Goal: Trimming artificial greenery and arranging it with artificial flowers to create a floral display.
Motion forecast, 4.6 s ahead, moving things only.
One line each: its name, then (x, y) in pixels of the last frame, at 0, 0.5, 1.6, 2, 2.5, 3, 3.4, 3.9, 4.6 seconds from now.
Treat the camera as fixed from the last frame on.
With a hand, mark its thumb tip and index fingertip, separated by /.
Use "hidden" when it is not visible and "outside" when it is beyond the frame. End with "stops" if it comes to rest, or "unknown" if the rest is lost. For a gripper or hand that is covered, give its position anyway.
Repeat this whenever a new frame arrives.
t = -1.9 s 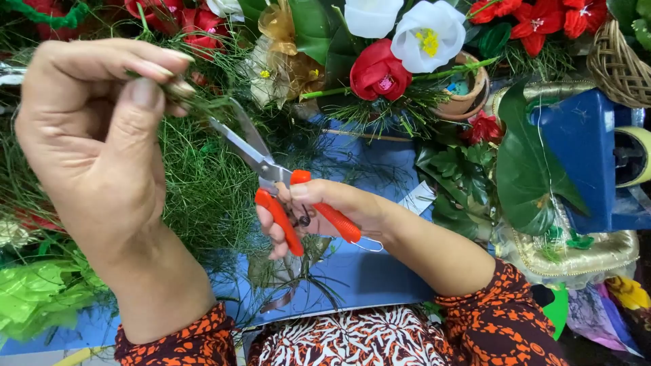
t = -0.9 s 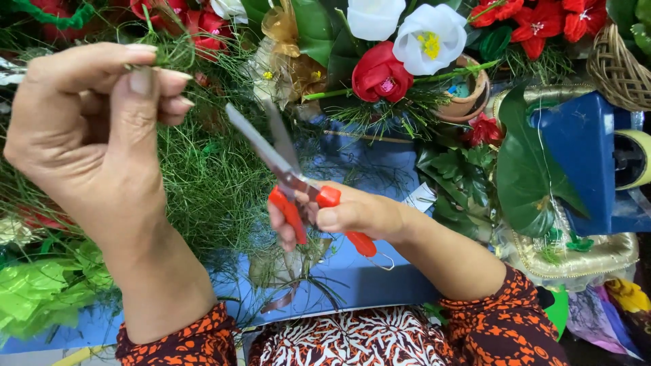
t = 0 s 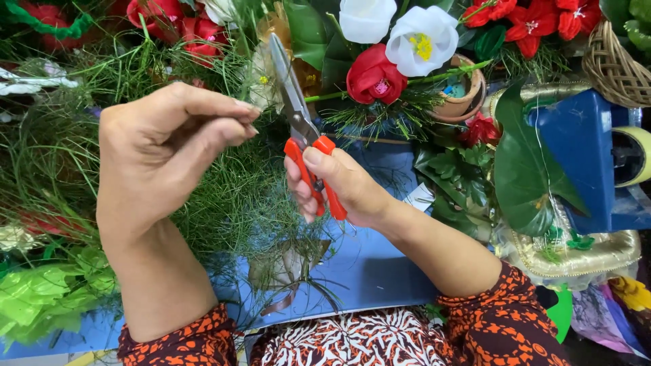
red-handled scissors: (303, 130) (285, 166) (287, 164) (284, 193) (274, 174) (289, 145) (296, 138) (293, 139) (287, 199)
small green needle sprig: (244, 86) (198, 88) (209, 96) (223, 83) (193, 56) (227, 74) (236, 82) (223, 77) (235, 85)
left hand: (239, 122)/(244, 111) (199, 83)/(134, 39) (192, 97)/(190, 93) (215, 92)/(209, 68) (184, 68)/(166, 57) (212, 80)/(205, 70) (228, 87)/(217, 81) (204, 83)/(194, 76) (222, 92)/(226, 71)
right hand: (305, 151)/(297, 181) (290, 208)/(298, 190) (291, 201)/(287, 186) (293, 220)/(306, 185) (271, 209)/(284, 178) (293, 175)/(274, 170) (298, 164)/(280, 173) (291, 161)/(288, 176) (270, 219)/(296, 186)

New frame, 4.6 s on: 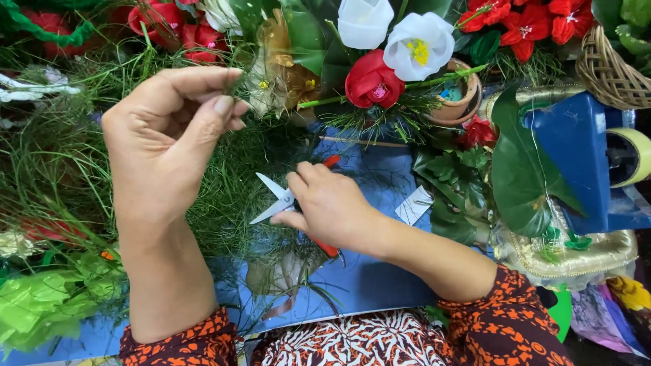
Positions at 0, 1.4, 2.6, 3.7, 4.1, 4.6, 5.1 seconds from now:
small green needle sprig: (239, 89) (406, 155) (440, 187) (423, 169) (458, 137) (464, 121) (473, 127)
left hand: (227, 96)/(230, 75) (356, 171)/(362, 169) (399, 188)/(410, 189) (391, 175)/(397, 178) (389, 167)/(395, 140) (373, 160)/(378, 137) (379, 174)/(379, 146)
right hand: (272, 222)/(297, 189) (376, 173)/(386, 155) (409, 189)/(419, 185) (398, 177)/(396, 170) (431, 145)/(432, 141) (444, 120)/(447, 114) (454, 122)/(462, 121)

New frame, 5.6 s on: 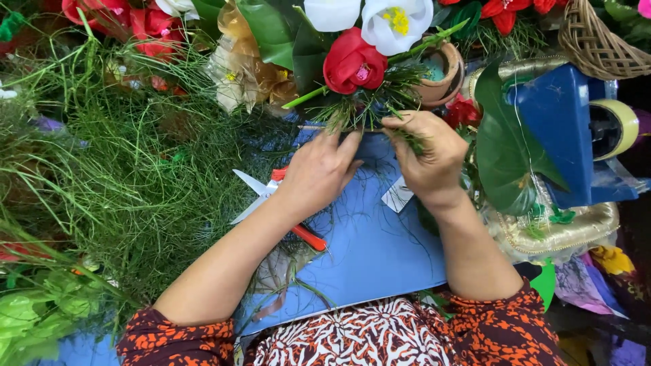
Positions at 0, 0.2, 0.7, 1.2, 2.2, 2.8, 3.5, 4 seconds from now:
small green needle sprig: (409, 135) (401, 132) (395, 124) (395, 119) (395, 117) (394, 116) (392, 111) (391, 107)
left hand: (356, 162)/(358, 134) (345, 156)/(355, 137) (339, 148)/(357, 137) (339, 146)/(355, 137) (346, 159)/(355, 145) (348, 155)/(356, 144) (353, 155)/(351, 150) (359, 158)/(349, 151)
right hand: (385, 123)/(386, 124) (383, 118)/(383, 118) (384, 106)/(378, 106) (380, 106)/(380, 106) (386, 103)/(379, 102) (381, 102)/(381, 99) (386, 95)/(382, 92) (383, 105)/(378, 92)

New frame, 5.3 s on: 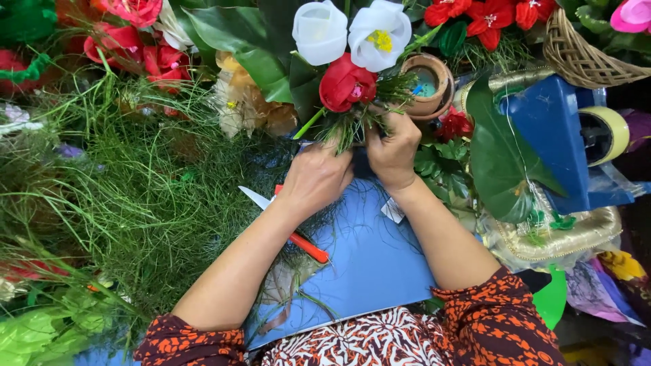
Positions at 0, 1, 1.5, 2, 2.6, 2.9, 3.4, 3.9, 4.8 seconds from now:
red and white flower arrangement: (348, 84) (344, 84) (344, 84) (345, 84) (338, 97) stops
left hand: (350, 164)/(344, 162) (348, 155)/(347, 150) (316, 146)/(305, 149) (317, 144)/(302, 142) (331, 146)/(315, 132) (324, 150)/(311, 131) (323, 148)/(311, 132) (333, 147)/(315, 128) (336, 144)/(319, 133)
right hand: (371, 116)/(368, 108) (435, 105)/(420, 97) (423, 114)/(397, 127) (369, 138)/(365, 134) (370, 146)/(385, 109) (362, 149)/(387, 117) (390, 138)/(392, 139) (439, 115)/(430, 118) (416, 120)/(444, 97)

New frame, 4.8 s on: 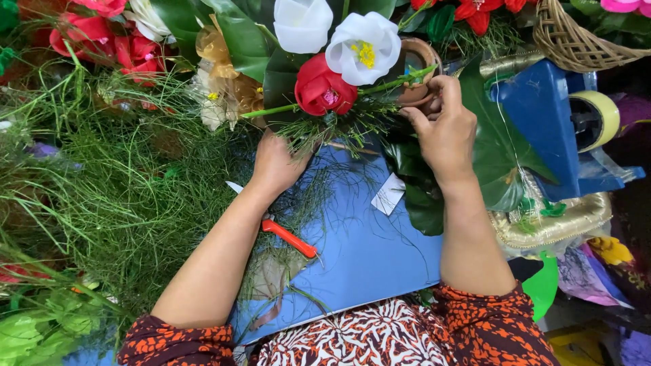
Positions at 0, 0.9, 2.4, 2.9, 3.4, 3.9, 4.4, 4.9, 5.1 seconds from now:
left hand: (323, 137)/(305, 126) (327, 136)/(307, 130) (324, 134)/(309, 140) (321, 136)/(309, 145) (316, 141)/(303, 120) (319, 146)/(308, 121) (329, 141)/(317, 120) stops
right hand: (404, 110)/(432, 85) (384, 138)/(381, 135) (349, 143)/(355, 119) (345, 138)/(363, 145) (352, 142)/(350, 130) (314, 218)/(319, 206) (277, 259)/(268, 218) (310, 242)/(293, 206) (310, 197)/(297, 187)

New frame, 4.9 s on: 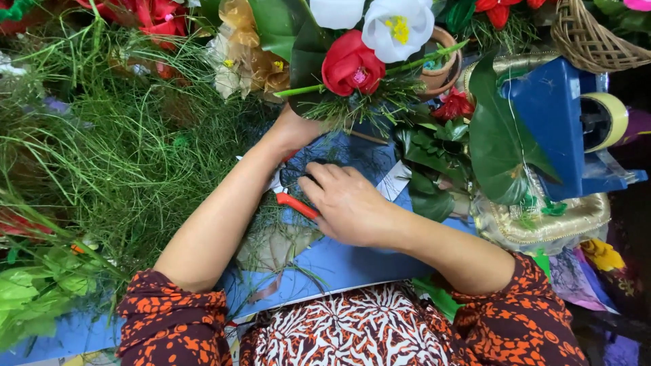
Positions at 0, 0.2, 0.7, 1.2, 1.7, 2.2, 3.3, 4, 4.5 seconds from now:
red-handled scissors: (276, 183) (276, 183) (278, 183) (306, 202) (351, 202) (414, 182) (576, 124) (475, 77) (463, 71)
left hand: (346, 121)/(338, 101) (342, 122)/(334, 102) (339, 117)/(333, 101) (321, 120)/(322, 104) (306, 148)/(306, 130) (357, 211)/(360, 222) (312, 133)/(296, 136) (334, 112)/(328, 84) (338, 118)/(331, 84)
right hand: (318, 218)/(304, 181) (322, 172)/(311, 161) (302, 156)/(297, 153) (328, 174)/(315, 156) (345, 167)/(334, 162) (417, 141)/(397, 140) (524, 151)/(487, 127) (449, 98)/(434, 85) (432, 92)/(430, 83)

